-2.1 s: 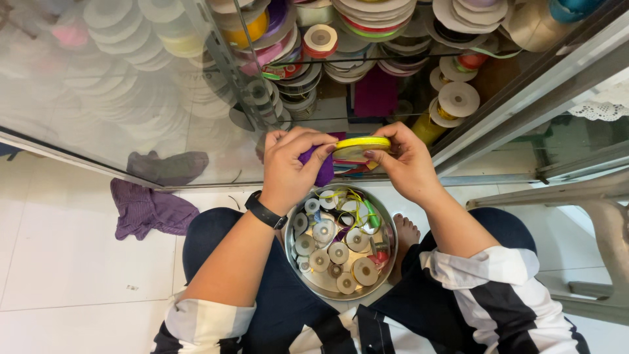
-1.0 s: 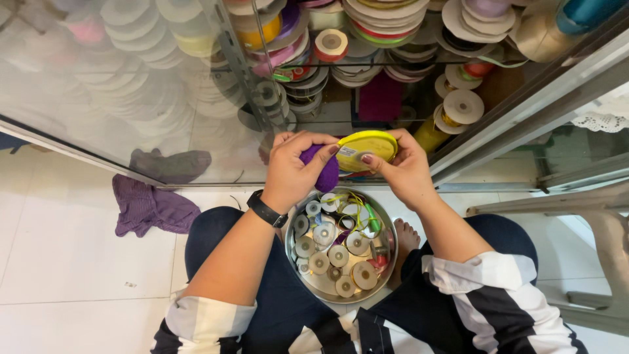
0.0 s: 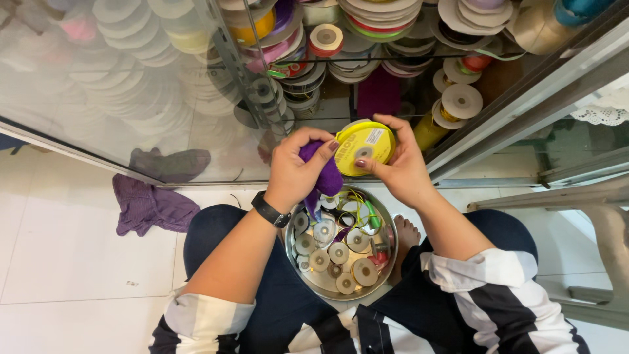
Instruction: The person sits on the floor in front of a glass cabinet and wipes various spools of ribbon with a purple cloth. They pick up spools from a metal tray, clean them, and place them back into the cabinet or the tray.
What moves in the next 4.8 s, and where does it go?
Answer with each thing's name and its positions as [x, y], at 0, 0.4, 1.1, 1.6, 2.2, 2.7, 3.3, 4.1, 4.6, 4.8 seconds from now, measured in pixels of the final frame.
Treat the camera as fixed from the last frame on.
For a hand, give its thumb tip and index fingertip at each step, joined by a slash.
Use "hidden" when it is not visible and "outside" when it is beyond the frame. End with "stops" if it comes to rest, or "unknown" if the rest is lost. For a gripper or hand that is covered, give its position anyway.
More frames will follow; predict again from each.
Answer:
yellow ribbon spool: [364, 149] [393, 128] [364, 150] [368, 147] [357, 149] [360, 144] [354, 160] [351, 123] [348, 184] [353, 190]
bright purple cloth: [322, 174] [328, 173] [320, 167] [323, 182] [324, 171] [319, 172] [314, 177] [320, 191] [303, 200] [305, 205]
left hand: [337, 147]/[336, 143] [346, 159]/[348, 155] [343, 156]/[335, 147] [339, 149]/[340, 142] [342, 156]/[342, 144] [333, 145]/[334, 138] [337, 153]/[337, 141] [326, 144]/[322, 142] [332, 171]/[337, 165] [337, 176]/[341, 171]
right hand: [360, 164]/[379, 125] [393, 137]/[400, 122] [363, 158]/[379, 130] [379, 146]/[384, 134] [360, 162]/[377, 131] [370, 153]/[383, 136] [356, 159]/[364, 146] [339, 200]/[328, 171] [383, 161]/[383, 151] [382, 154]/[381, 136]

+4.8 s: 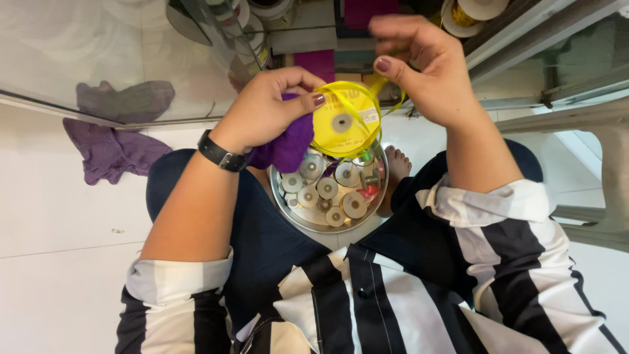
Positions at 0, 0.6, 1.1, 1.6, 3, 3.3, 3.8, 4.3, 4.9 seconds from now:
yellow ribbon spool: [343, 120] [342, 83] [337, 86] [329, 66] [335, 112] [343, 97] [342, 66] [330, 65] [336, 84]
bright purple cloth: [286, 141] [274, 106] [290, 124] [283, 120] [273, 107] [266, 105] [296, 116] [303, 110] [303, 127]
left hand: [322, 103]/[328, 95] [295, 60]/[296, 39] [323, 86]/[318, 75] [309, 68]/[305, 66] [287, 52]/[290, 55] [276, 50]/[277, 53] [344, 128]/[326, 48] [320, 84]/[329, 76] [334, 98]/[330, 79]
right hand: [380, 70]/[379, 43] [356, 90]/[357, 76] [362, 66]/[350, 56] [369, 55]/[364, 48] [340, 120]/[339, 93] [349, 104]/[348, 74] [373, 81]/[362, 46] [351, 98]/[376, 33] [354, 103]/[359, 81]

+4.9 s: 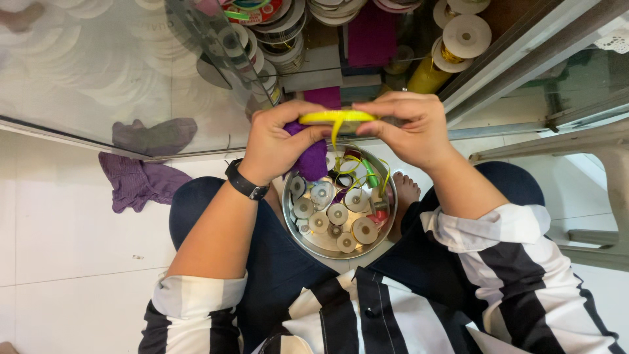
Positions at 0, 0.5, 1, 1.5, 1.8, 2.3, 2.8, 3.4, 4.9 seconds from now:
yellow ribbon spool: [338, 118] [338, 110] [335, 90] [329, 105] [334, 100] [312, 75] [355, 129] [321, 88] [356, 138]
bright purple cloth: [310, 155] [303, 160] [310, 150] [303, 154] [309, 156] [311, 148] [309, 172] [305, 143] [307, 180]
left hand: [337, 130]/[333, 114] [330, 122]/[322, 114] [327, 109]/[315, 102] [320, 105]/[312, 98] [321, 102]/[314, 98] [310, 90]/[303, 96] [350, 135]/[345, 124] [318, 108]/[307, 100] [344, 148]/[341, 130]
right hand: [354, 134]/[358, 116] [359, 103]/[357, 90] [355, 109]/[360, 84] [357, 105]/[355, 85] [351, 114]/[352, 94] [337, 153]/[335, 110] [369, 104]/[369, 89] [340, 153]/[337, 155] [354, 120]/[350, 120]

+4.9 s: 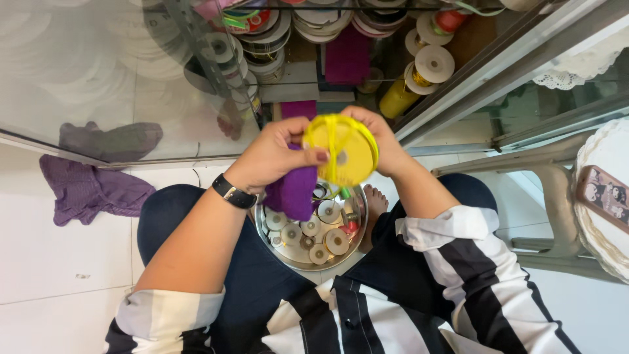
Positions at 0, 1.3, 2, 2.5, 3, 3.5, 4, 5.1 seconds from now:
yellow ribbon spool: [341, 150] [332, 152] [301, 97] [344, 139] [321, 140] [308, 93] [339, 148] [315, 107]
bright purple cloth: [293, 190] [293, 178] [286, 148] [304, 182] [279, 172] [294, 155] [292, 183] [300, 162]
left hand: [330, 159]/[326, 142] [319, 164]/[322, 150] [299, 116]/[285, 109] [332, 150]/[324, 137] [313, 151]/[310, 139] [298, 106]/[286, 106] [328, 160]/[323, 148] [313, 119]/[301, 113]
right hand: [337, 133]/[333, 133] [345, 143]/[340, 148] [315, 164]/[319, 169] [349, 128]/[342, 136] [342, 135]/[342, 143] [325, 148]/[327, 155] [352, 126]/[348, 130] [333, 135]/[334, 138]

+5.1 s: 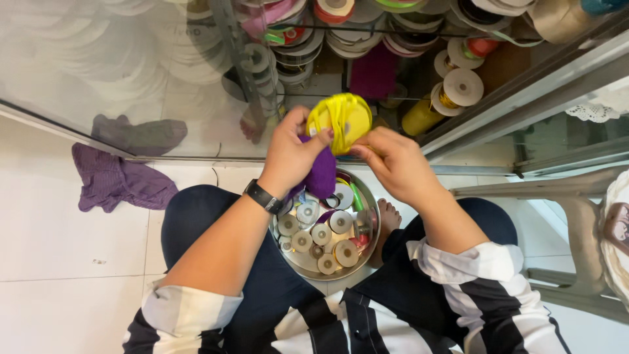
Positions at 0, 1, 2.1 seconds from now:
yellow ribbon spool: [339, 124] [393, 80] [420, 70]
bright purple cloth: [318, 174] [328, 165] [317, 177]
left hand: [334, 133]/[323, 127] [342, 123]/[332, 107] [333, 133]/[325, 113]
right hand: [354, 152]/[354, 154] [412, 101]/[408, 108] [528, 177]/[543, 149]

